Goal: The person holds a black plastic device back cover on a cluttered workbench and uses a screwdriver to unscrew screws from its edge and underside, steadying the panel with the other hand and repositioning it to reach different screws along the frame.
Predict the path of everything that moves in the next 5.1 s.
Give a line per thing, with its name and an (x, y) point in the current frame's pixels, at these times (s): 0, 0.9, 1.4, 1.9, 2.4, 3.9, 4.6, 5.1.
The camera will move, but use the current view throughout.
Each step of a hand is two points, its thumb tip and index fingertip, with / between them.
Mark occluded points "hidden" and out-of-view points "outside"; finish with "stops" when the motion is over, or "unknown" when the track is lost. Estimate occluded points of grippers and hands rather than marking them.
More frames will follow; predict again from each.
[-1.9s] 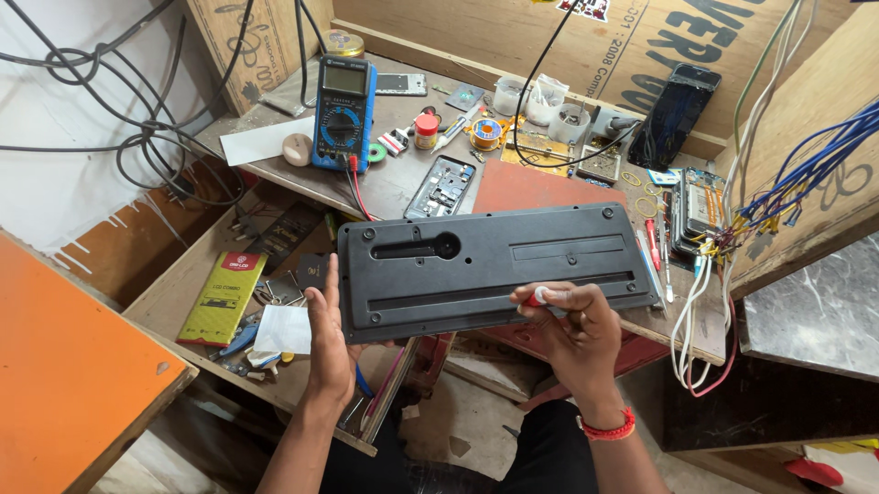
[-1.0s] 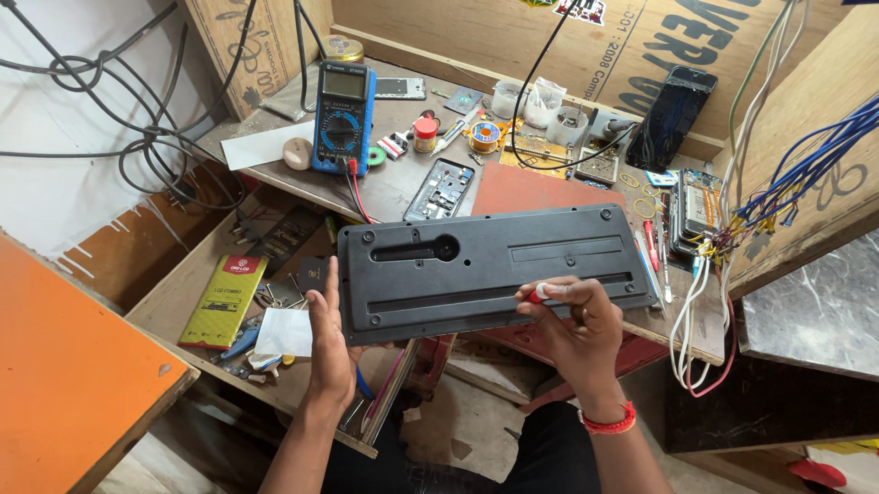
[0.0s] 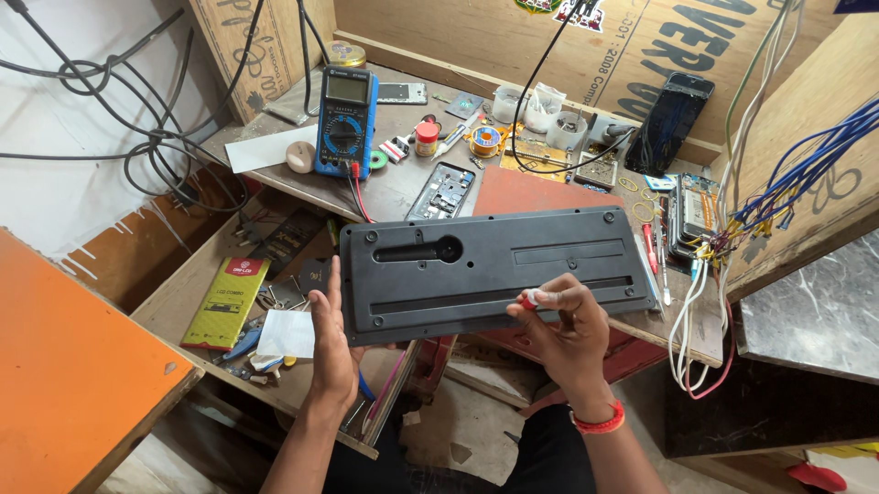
black plastic keyboard: (496, 274) (495, 274) (496, 274) (496, 274) (496, 275) (494, 273) (490, 277) (477, 280)
small red and white screwdriver: (527, 302) (555, 307) (565, 310) (566, 303) (540, 295) (545, 298) (671, 289) (680, 295)
left hand: (307, 291)/(336, 257) (357, 296)/(345, 260) (358, 295)/(345, 258) (357, 296)/(344, 259) (358, 295)/(345, 258) (358, 293)/(345, 257) (354, 299)/(342, 260) (343, 303)/(331, 266)
right hand: (514, 309)/(536, 297) (549, 309)/(583, 308) (558, 310)/(593, 308) (561, 301)/(599, 302) (537, 302)/(557, 293) (531, 304)/(567, 296) (650, 289)/(686, 273) (672, 297)/(666, 283)

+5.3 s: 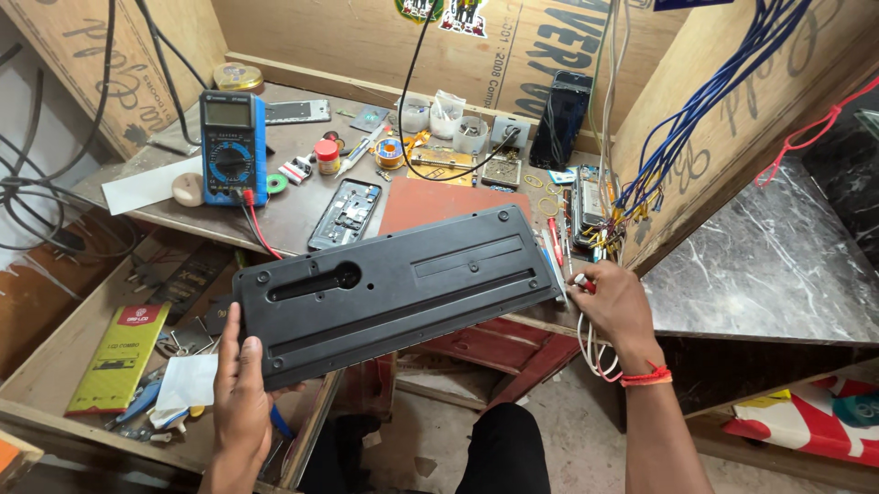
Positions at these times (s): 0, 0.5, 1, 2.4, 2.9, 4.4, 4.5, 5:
black plastic keyboard: (398, 294) (397, 296) (392, 298) (415, 291) stops
small red and white screwdriver: (586, 284) (583, 284) (573, 273) (392, 370) (385, 371) (399, 376) stops
left hand: (251, 342)/(236, 304) (250, 345)/(234, 308) (248, 344)/(234, 308) (323, 391)/(289, 329) (327, 389)/(289, 327) stops
right hand: (572, 289)/(572, 278) (576, 286)/(563, 277) (577, 281)/(567, 272) (382, 364)/(363, 354) (384, 370)/(363, 358) stops

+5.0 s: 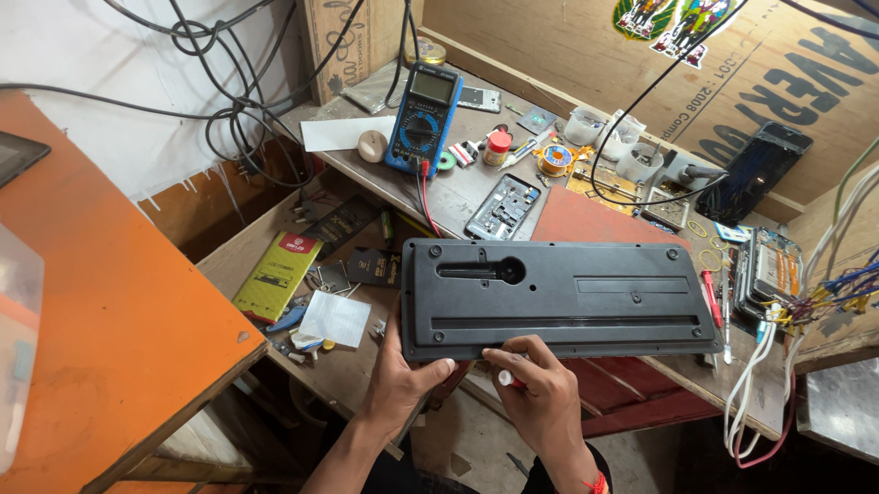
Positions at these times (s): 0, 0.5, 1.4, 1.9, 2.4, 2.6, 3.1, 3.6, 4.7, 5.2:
small red and white screwdriver: (512, 381) (528, 362) (528, 336) (528, 335) (508, 341) (505, 343) (500, 342) (490, 342) (508, 340) (497, 339)
right hand: (499, 372)/(486, 348) (521, 373)/(508, 328) (523, 338)/(552, 324) (523, 340)/(551, 325) (509, 347)/(524, 329) (504, 347)/(516, 333) (486, 348)/(509, 336) (488, 350)/(502, 343) (496, 344)/(520, 339) (506, 344)/(510, 337)

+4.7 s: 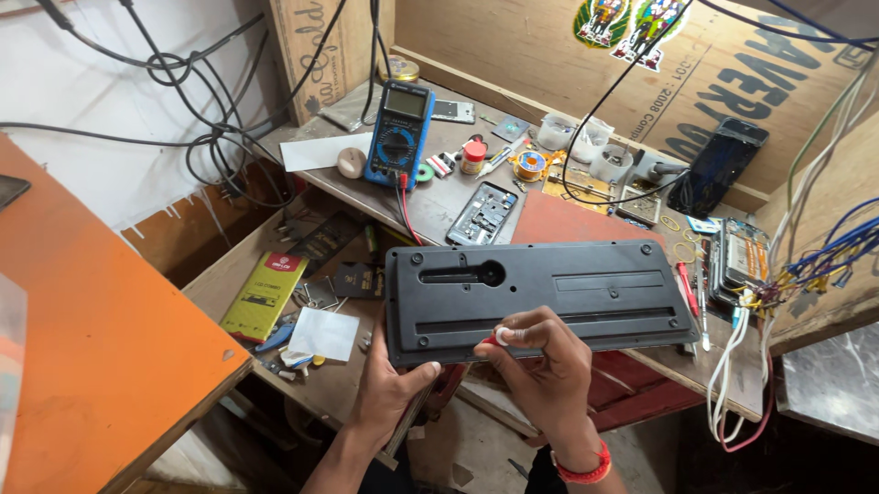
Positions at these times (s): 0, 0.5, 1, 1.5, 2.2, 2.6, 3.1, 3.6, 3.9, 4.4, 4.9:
small red and white screwdriver: (493, 340) (483, 340) (499, 345) (513, 347) (498, 335) (482, 336) (477, 308) (492, 313) (493, 317) (511, 326) (495, 326)
right hand: (483, 345)/(504, 339) (492, 344)/(495, 337) (503, 351)/(520, 341) (515, 350)/(539, 348) (505, 342)/(519, 329) (488, 338)/(491, 326) (462, 315)/(482, 291) (485, 316)/(503, 296) (482, 321)/(503, 300) (505, 329)/(531, 315) (497, 329)/(509, 315)

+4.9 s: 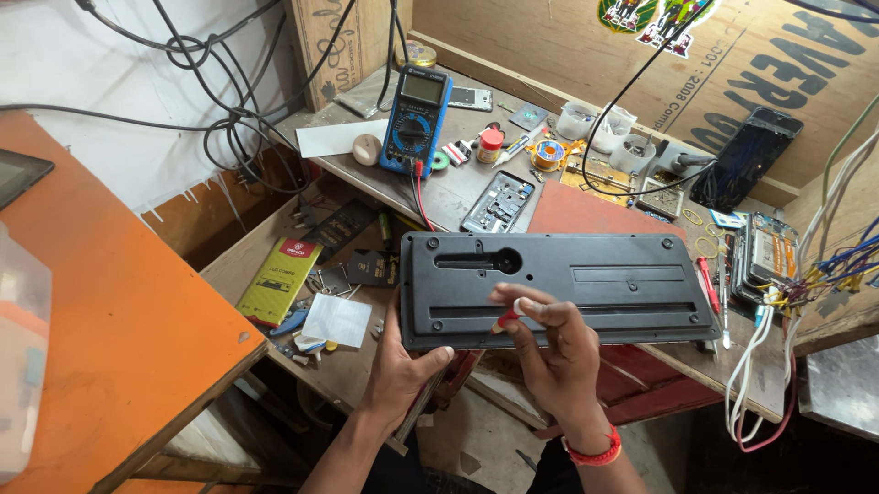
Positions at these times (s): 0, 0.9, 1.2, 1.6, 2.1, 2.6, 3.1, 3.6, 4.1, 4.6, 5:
small red and white screwdriver: (508, 318) (498, 313) (496, 315) (490, 316) (494, 314) (498, 315) (497, 315) (507, 311) (503, 310) (502, 305) (496, 294)
right hand: (510, 321)/(522, 307) (495, 318)/(503, 304) (499, 319)/(506, 308) (493, 321)/(499, 309) (494, 319)/(502, 307) (494, 318)/(505, 307) (482, 320)/(501, 311) (493, 317)/(513, 303) (503, 319)/(520, 308) (508, 306)/(521, 293) (497, 298)/(511, 280)

